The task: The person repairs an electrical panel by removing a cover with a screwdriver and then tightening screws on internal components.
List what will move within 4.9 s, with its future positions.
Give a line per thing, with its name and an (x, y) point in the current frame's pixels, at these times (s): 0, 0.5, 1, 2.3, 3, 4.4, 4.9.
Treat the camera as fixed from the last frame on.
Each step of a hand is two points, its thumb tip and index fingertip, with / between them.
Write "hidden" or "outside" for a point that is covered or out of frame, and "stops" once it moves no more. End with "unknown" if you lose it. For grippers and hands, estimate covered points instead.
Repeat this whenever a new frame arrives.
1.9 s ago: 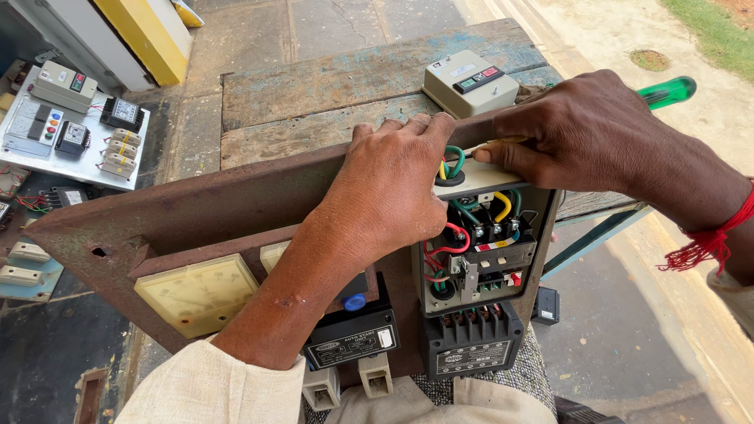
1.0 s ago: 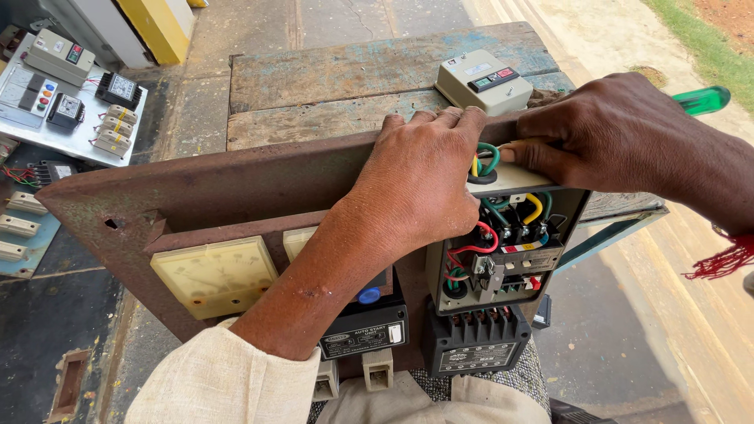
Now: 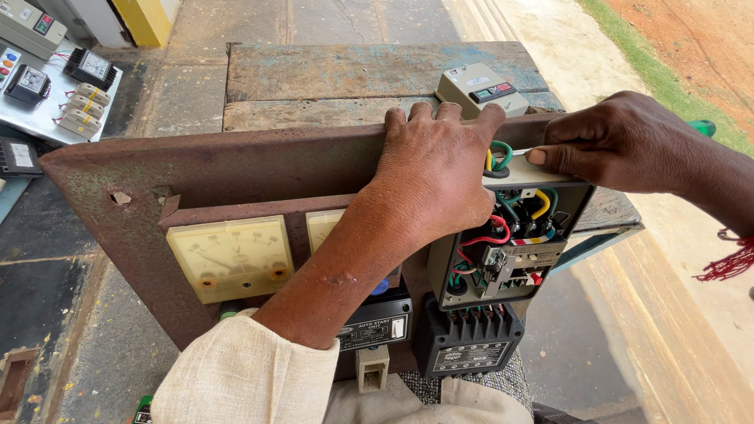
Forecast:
green-handled screwdriver: (697, 128) (685, 138) (676, 125) (719, 111) (700, 141) (653, 66) (628, 28)
rusty brown electrical panel: (330, 241) (330, 239) (328, 235) (366, 227) (461, 204) (429, 220) (414, 218)
left hand: (473, 203)/(487, 115) (473, 204)/(501, 126) (465, 201)/(503, 111) (473, 205)/(504, 130) (484, 204)/(519, 145) (478, 211)/(499, 140) (474, 209)/(503, 127)
right hand: (529, 163)/(537, 154) (522, 158)/(528, 149) (521, 157)/(510, 134) (538, 154)/(531, 129) (545, 163)/(576, 170) (542, 143)/(557, 143) (560, 141)/(613, 136)

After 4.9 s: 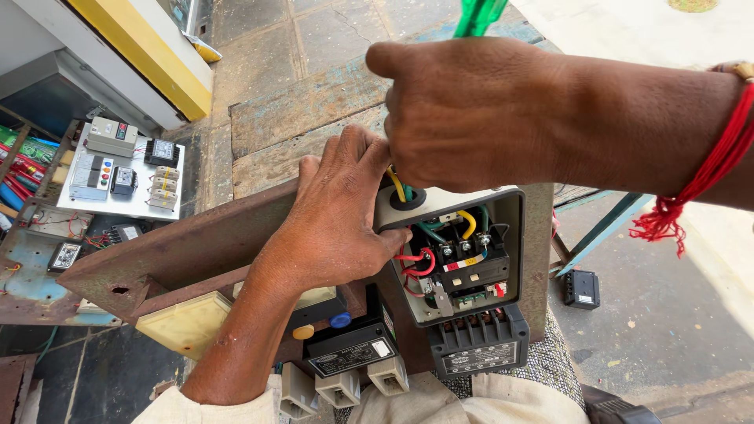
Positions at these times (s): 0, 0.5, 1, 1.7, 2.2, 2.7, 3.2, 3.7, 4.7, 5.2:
green-handled screwdriver: (474, 24) (455, 8) outside (439, 44) (329, 62) (301, 123) (211, 153) (356, 92) (444, 140) (452, 133)
rusty brown electrical panel: (330, 271) (318, 274) (321, 273) (324, 269) (325, 270) (323, 269) (325, 259) (322, 266) (304, 288) (299, 291)
left hand: (399, 243)/(401, 155) (396, 233)/(387, 142) (389, 213)/(403, 138) (391, 207)/(398, 134) (407, 223)/(374, 132) (408, 218)/(376, 142) (418, 234)/(371, 146) (409, 236)/(368, 142) (411, 247)/(370, 151) (412, 249)/(369, 148)
right hand: (457, 155)/(498, 143) (429, 159)/(463, 133) (411, 116)/(426, 99) outside outside (185, 112)/(211, 113) (211, 181)/(224, 147) (250, 3)/(296, 46) (438, 180)/(429, 173) (427, 174)/(429, 171)

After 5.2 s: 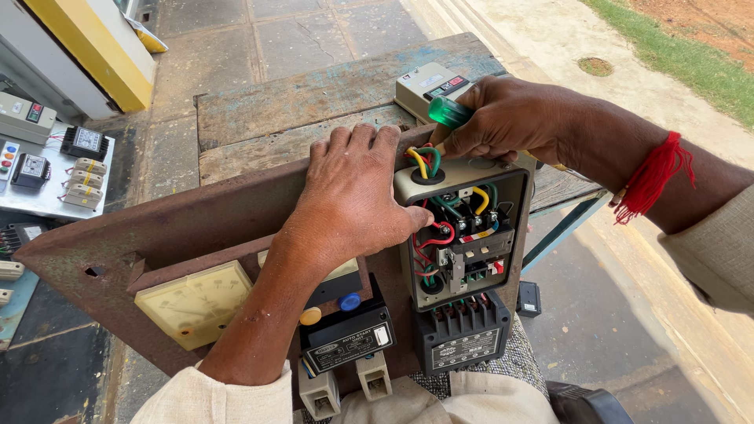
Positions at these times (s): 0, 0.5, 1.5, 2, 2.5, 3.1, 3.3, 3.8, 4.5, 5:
green-handled screwdriver: (465, 119) (510, 148) (468, 119) (522, 152) (527, 154) (523, 152) (521, 149) (526, 150) (512, 144) (514, 145)
left hand: (425, 222)/(388, 127) (431, 226)/(430, 126) (419, 236)/(442, 154) (431, 221)/(423, 156) (423, 225)/(417, 158) (430, 223)/(417, 161) (432, 219)/(416, 159) (427, 215)/(415, 159) (427, 211)/(433, 134) (427, 216)/(427, 134)
right hand: (440, 155)/(439, 154) (445, 142)/(448, 142) (439, 147)/(464, 161) (444, 142)/(456, 152) (444, 152)/(446, 159) (451, 149)/(445, 151) (446, 153)/(455, 159) (444, 147)/(447, 152) (448, 149)/(460, 152) (445, 149)/(446, 146)

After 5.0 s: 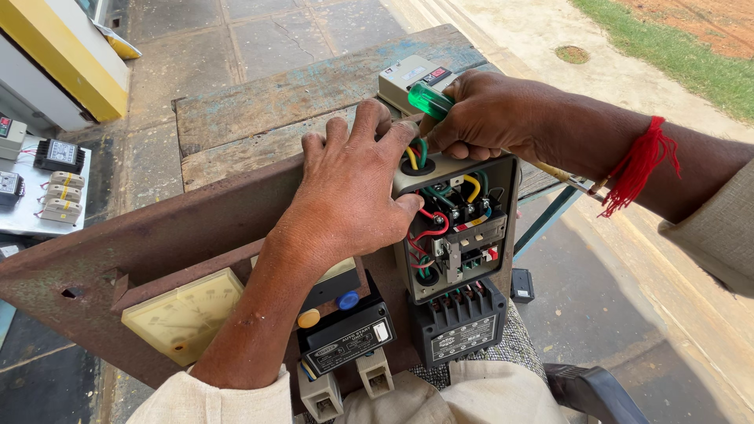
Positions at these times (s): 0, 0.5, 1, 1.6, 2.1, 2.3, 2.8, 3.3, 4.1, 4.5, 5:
green-handled screwdriver: (495, 139) (496, 142) (495, 145) (501, 146) (464, 127) (459, 119) (441, 112) (456, 107) (486, 120) (485, 99) (446, 105)
thin red wire: (419, 145) (422, 146) (419, 150) (427, 149) (435, 143) (435, 140) (434, 134) (437, 138) (439, 129) (438, 131) (432, 150)
right hand: (427, 145)/(428, 143) (429, 145)/(436, 153) (431, 154)/(439, 150) (436, 143)/(439, 146) (442, 172)/(451, 172) (434, 163)/(430, 162) (437, 147)/(461, 142) (439, 143)/(447, 134) (444, 140)/(449, 144) (447, 135)/(437, 133) (421, 137)/(426, 127)

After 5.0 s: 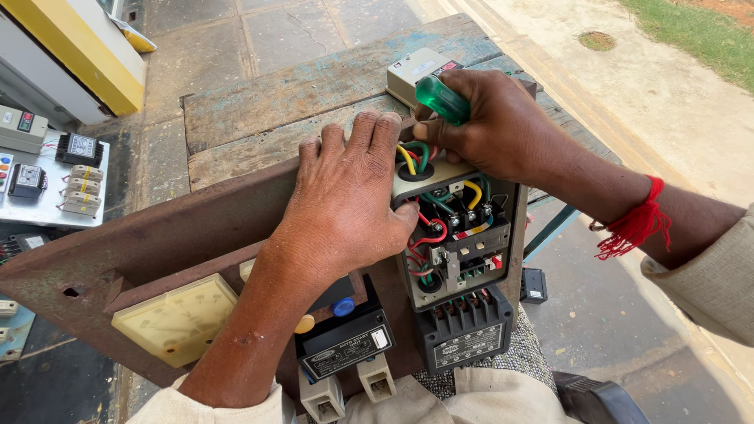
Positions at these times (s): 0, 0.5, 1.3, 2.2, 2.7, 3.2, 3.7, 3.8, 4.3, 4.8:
green-handled screwdriver: (447, 101) (459, 99) (456, 116) (464, 101) (471, 88) (472, 93) (468, 85) (468, 127) (494, 125) (480, 147)
rusty brown electrical panel: (298, 265) (295, 268) (298, 266) (299, 270) (299, 264) (299, 264) (297, 251) (296, 249) (298, 243) (291, 244)
thin red wire: (431, 148) (417, 140) (428, 138) (431, 128) (435, 122) (439, 121) (422, 114) (415, 115) stops
left hand: (409, 215)/(392, 124) (410, 216)/(391, 124) (415, 215)/(396, 124) (409, 218)/(380, 134) (415, 218)/(389, 122) (419, 220)/(426, 128) (404, 211)/(379, 132) (401, 218)/(380, 128) (380, 213)/(378, 123) (378, 219)/(405, 109)
right hand: (420, 135)/(426, 124) (432, 145)/(422, 135) (440, 150)/(449, 146) (445, 138)/(448, 151) (448, 125)/(455, 145) (450, 129)/(449, 144) (432, 115)/(430, 108) (433, 142)/(426, 128) (433, 198)/(394, 191) (444, 215)/(400, 183)

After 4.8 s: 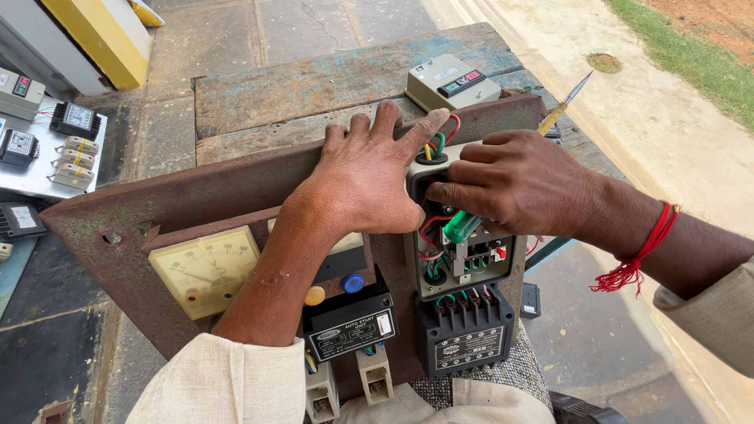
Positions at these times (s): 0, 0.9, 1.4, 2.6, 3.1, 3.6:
green-handled screwdriver: (518, 157) (537, 198) (521, 199) (527, 214) (522, 161) (501, 106)
rusty brown electrical panel: (316, 238) (318, 244) (319, 245) (322, 242) (322, 240) (314, 216)
thin red wire: (455, 120) (458, 128) (462, 133) (436, 191) (459, 172) (441, 136)
left hand: (405, 220)/(444, 112) (401, 215)/(448, 117) (402, 219)/(458, 119) (411, 229)/(457, 136) (444, 205)/(461, 143) (424, 152)/(427, 133)
right hand: (473, 221)/(433, 186) (462, 225)/(459, 196) (458, 225)/(451, 191) (444, 239)/(448, 210) (481, 171)/(504, 177) (461, 118)/(471, 132)

